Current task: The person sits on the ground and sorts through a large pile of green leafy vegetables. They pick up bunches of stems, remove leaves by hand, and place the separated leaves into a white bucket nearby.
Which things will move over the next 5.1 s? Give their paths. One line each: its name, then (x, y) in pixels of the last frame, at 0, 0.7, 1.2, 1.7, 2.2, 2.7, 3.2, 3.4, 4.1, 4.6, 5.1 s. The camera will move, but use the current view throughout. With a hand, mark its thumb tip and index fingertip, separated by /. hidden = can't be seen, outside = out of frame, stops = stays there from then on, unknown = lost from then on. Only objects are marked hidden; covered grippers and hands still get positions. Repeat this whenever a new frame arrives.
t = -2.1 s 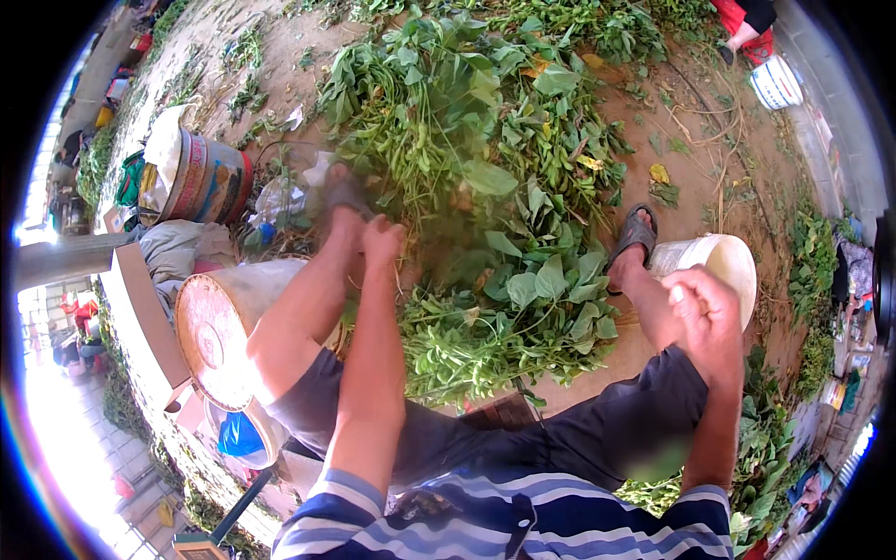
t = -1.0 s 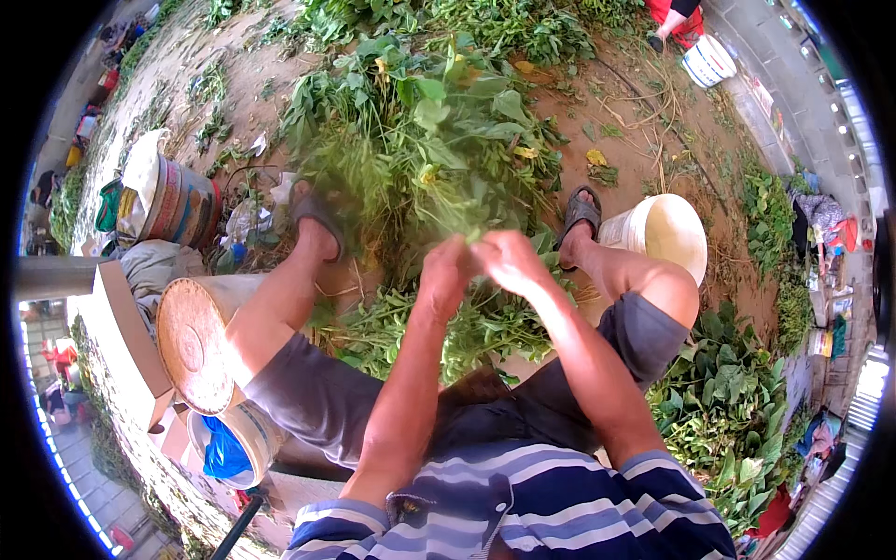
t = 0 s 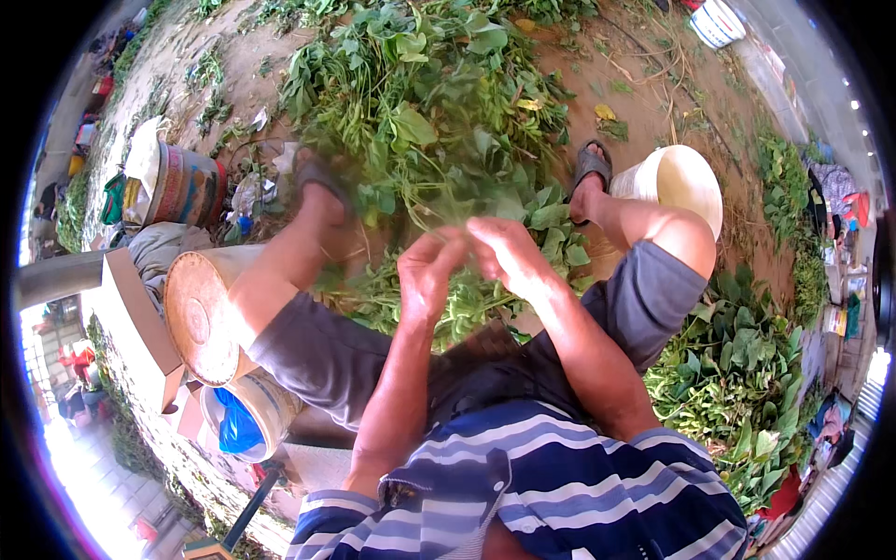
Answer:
leafy green bean stalk with pods: (445, 199) (451, 202) (449, 202) (448, 207) (443, 228) (441, 233) (456, 231) (457, 210) (437, 195) (442, 198) (444, 203)
left hand: (455, 240)/(461, 234) (462, 246)/(461, 246) (462, 248)/(462, 249) (446, 240)/(454, 253) (452, 276)/(460, 277) (455, 289)/(463, 290) (434, 259)/(428, 261) (447, 223)/(452, 224) (430, 213)/(443, 212) (455, 237)/(456, 232) (459, 244)/(462, 240)
right hand: (472, 225)/(474, 239) (475, 237)/(480, 244) (475, 239)/(474, 245) (462, 249)/(464, 259) (466, 275)/(461, 277) (471, 263)/(462, 266) (460, 282)/(464, 287) (482, 243)/(484, 248) (465, 264)/(467, 267) (469, 244)/(465, 249) (472, 248)/(470, 254)

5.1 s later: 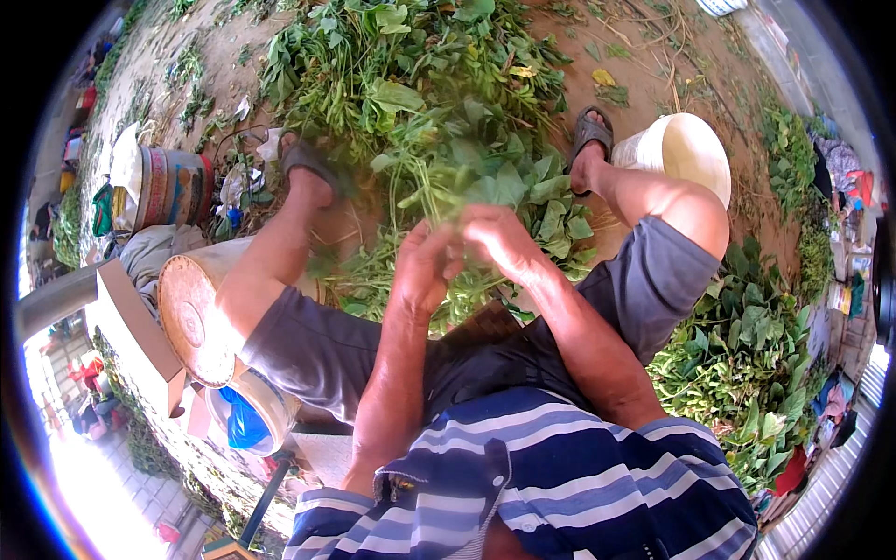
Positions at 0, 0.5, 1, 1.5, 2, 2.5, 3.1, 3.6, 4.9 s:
leafy green bean stalk with pods: (431, 182) (428, 177) (414, 176) (419, 174) (421, 173) (419, 172) stops
left hand: (449, 226)/(453, 221) (450, 227)/(457, 227) (428, 214)/(433, 220) (444, 222)/(442, 217) (446, 216)/(449, 217) (435, 218)/(445, 225) (418, 201)/(429, 203) (443, 211)/(442, 206) (438, 213)/(441, 211)
right hand: (464, 228)/(463, 235) (451, 222)/(453, 242) (459, 219)/(453, 230) (461, 216)/(465, 223) (464, 213)/(467, 217) (443, 226)/(439, 229) (456, 238)/(454, 244) (457, 205)/(457, 216) (447, 223)/(448, 234)

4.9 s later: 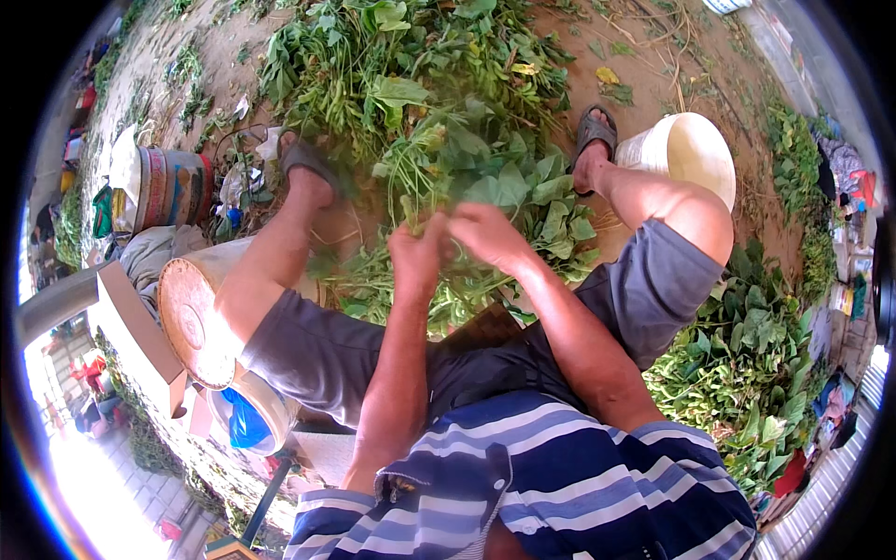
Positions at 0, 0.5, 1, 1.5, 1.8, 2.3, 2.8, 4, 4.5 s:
leafy green bean stalk with pods: (417, 168) (422, 169) (426, 165) (421, 165) (425, 165) (415, 167) (409, 161) (422, 139) (422, 160)
left hand: (441, 215)/(444, 212) (442, 214)/(445, 213) (446, 220)/(445, 211) (448, 213)/(444, 208) (455, 212)/(453, 211) (439, 213)/(442, 209) (426, 215)/(426, 207) (434, 218)/(432, 209) (442, 216)/(440, 215)
right hand: (449, 224)/(451, 236) (460, 225)/(452, 236) (456, 207)/(457, 220) (460, 208)/(462, 213) (465, 209)/(460, 208) (448, 220)/(451, 232) (468, 211)/(459, 221) (453, 219)/(463, 229) (448, 221)/(451, 228)

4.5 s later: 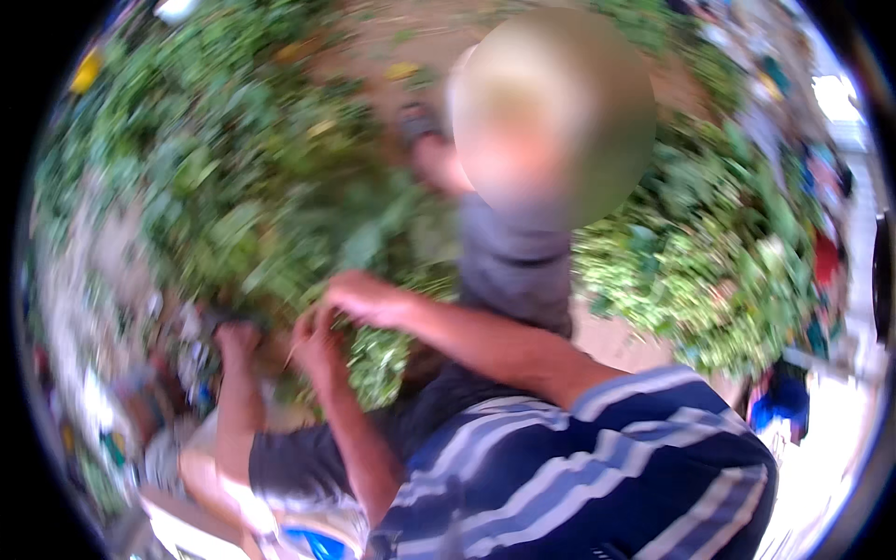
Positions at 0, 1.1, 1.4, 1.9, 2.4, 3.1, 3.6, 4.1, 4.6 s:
leafy green bean stalk with pods: (280, 273) (267, 281) (282, 269) (277, 278) (273, 271) (280, 268) (263, 277) (248, 295) (238, 294)
left hand: (324, 304)/(324, 302) (301, 306)/(310, 302) (314, 302)/(323, 300) (318, 306)/(317, 297) (329, 307)/(322, 299) (332, 311)/(325, 304) (318, 318)/(317, 307) (290, 320)/(301, 308) (311, 312)/(313, 302)
right hand: (329, 305)/(335, 309) (338, 285)/(337, 296) (328, 305)/(335, 302) (325, 295)/(320, 300) (330, 297)/(340, 296) (334, 297)/(347, 300) (309, 303)/(342, 323) (306, 314)/(320, 331) (313, 310)/(322, 315)

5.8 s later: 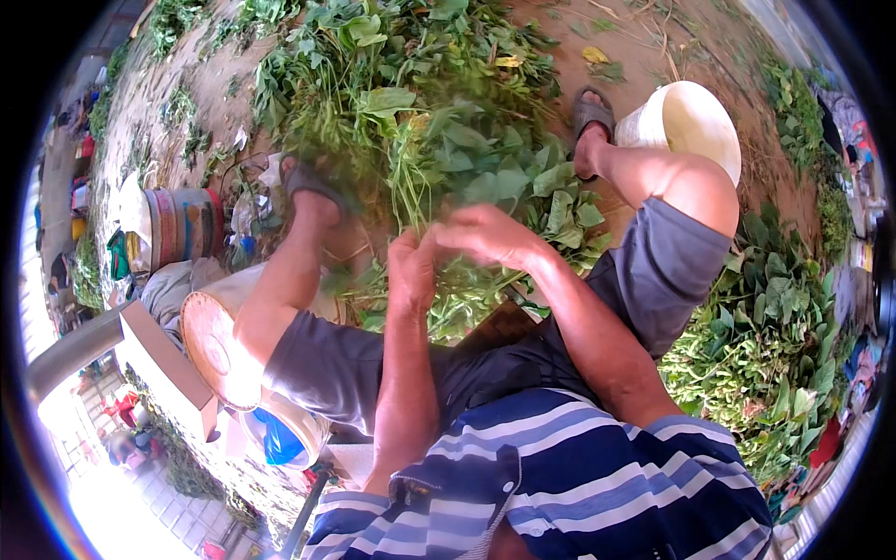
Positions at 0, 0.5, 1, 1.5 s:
leafy green bean stalk with pods: (409, 175) (392, 171) (458, 249) (480, 257)
left hand: (433, 226)/(442, 228) (400, 223)/(418, 231) (515, 282)/(505, 266) (405, 167)/(409, 174)
right hand: (440, 235)/(456, 247) (467, 212)/(459, 223) (709, 114)/(703, 113) (681, 141)/(679, 149)

